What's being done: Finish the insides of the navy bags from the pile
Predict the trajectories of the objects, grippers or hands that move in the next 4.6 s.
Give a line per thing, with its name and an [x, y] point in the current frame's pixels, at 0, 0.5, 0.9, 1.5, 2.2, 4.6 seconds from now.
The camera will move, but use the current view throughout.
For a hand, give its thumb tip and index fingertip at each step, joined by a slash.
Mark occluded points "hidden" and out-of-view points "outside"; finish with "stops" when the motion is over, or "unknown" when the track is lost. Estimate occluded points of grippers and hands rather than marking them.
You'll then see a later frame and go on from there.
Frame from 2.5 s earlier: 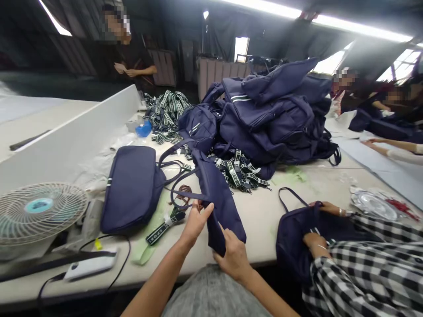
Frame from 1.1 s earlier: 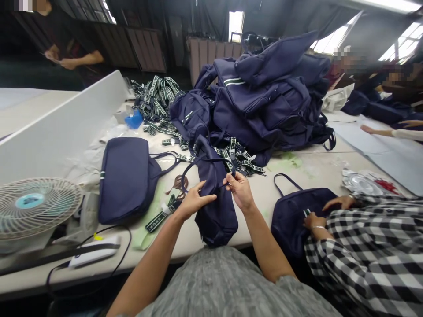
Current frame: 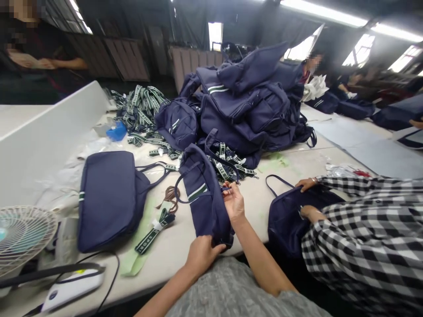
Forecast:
navy bag with striped trim and patterned lining: [205, 198] [200, 201] [203, 198] [203, 199] [208, 201] [212, 212]
left hand: [223, 246]/[214, 254] [210, 236]/[211, 248] [216, 234]/[217, 246] [209, 206]/[210, 212] [218, 204]/[217, 212] [163, 173]/[155, 171]
right hand: [234, 182]/[232, 186] [217, 213]/[217, 200] [209, 247]/[214, 224] [217, 238]/[223, 217] [221, 231]/[224, 210] [221, 193]/[222, 202]

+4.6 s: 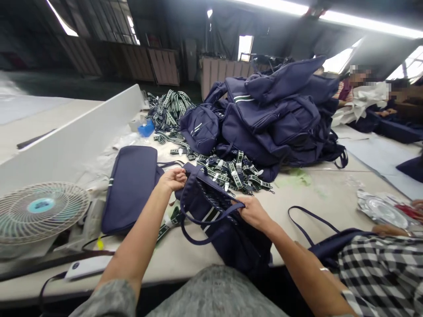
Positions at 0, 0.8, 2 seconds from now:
navy bag with striped trim and patterned lining: [225, 220] [234, 218] [231, 210]
right hand: [236, 203]/[237, 213] [247, 199]/[243, 202] [264, 214]/[261, 209]

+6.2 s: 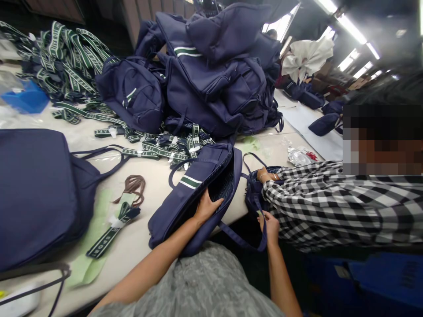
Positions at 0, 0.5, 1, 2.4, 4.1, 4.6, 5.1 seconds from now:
small pale green tag: [260, 214] [258, 196] [231, 191] [236, 196] hidden hidden hidden
left hand: [223, 198]/[211, 181] [226, 198]/[216, 183] [230, 178]/[231, 179] [227, 190]/[233, 185] unknown
right hand: [259, 213]/[259, 212] [254, 202]/[252, 197] [227, 196]/[226, 196] [233, 201]/[231, 199] unknown

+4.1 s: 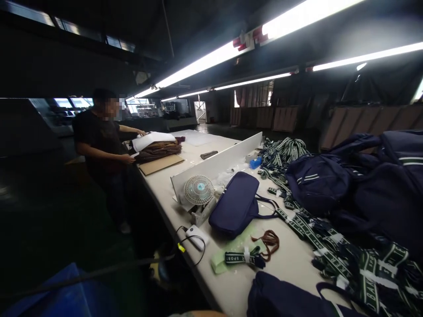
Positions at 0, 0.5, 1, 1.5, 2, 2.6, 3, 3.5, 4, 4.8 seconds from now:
navy bag with striped trim and patterned lining: hidden hidden outside outside outside outside outside outside [358, 314] outside

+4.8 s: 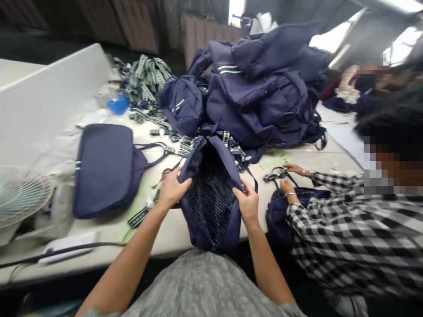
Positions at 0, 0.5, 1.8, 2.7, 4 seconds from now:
navy bag with striped trim and patterned lining: [211, 194] [211, 197] [198, 190] [211, 186] [188, 191]
bundled green lettered strap: [141, 214] [141, 212] hidden [149, 210] [149, 210]
left hand: [189, 180]/[183, 168] [159, 209]/[163, 203] [169, 180]/[169, 174] [216, 209]/[224, 199] [172, 186]/[182, 178]
right hand: [235, 188]/[238, 179] [231, 194]/[234, 187] [217, 176]/[215, 169] [240, 170]/[239, 166] [243, 198]/[241, 196]

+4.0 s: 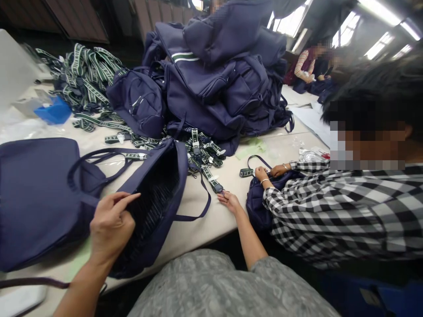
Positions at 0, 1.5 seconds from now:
bundled green lettered strap: [211, 179] [219, 171]
left hand: [122, 206]/[137, 193] [142, 209]/[151, 192]
right hand: [223, 194]/[221, 192] [215, 179]/[211, 175]

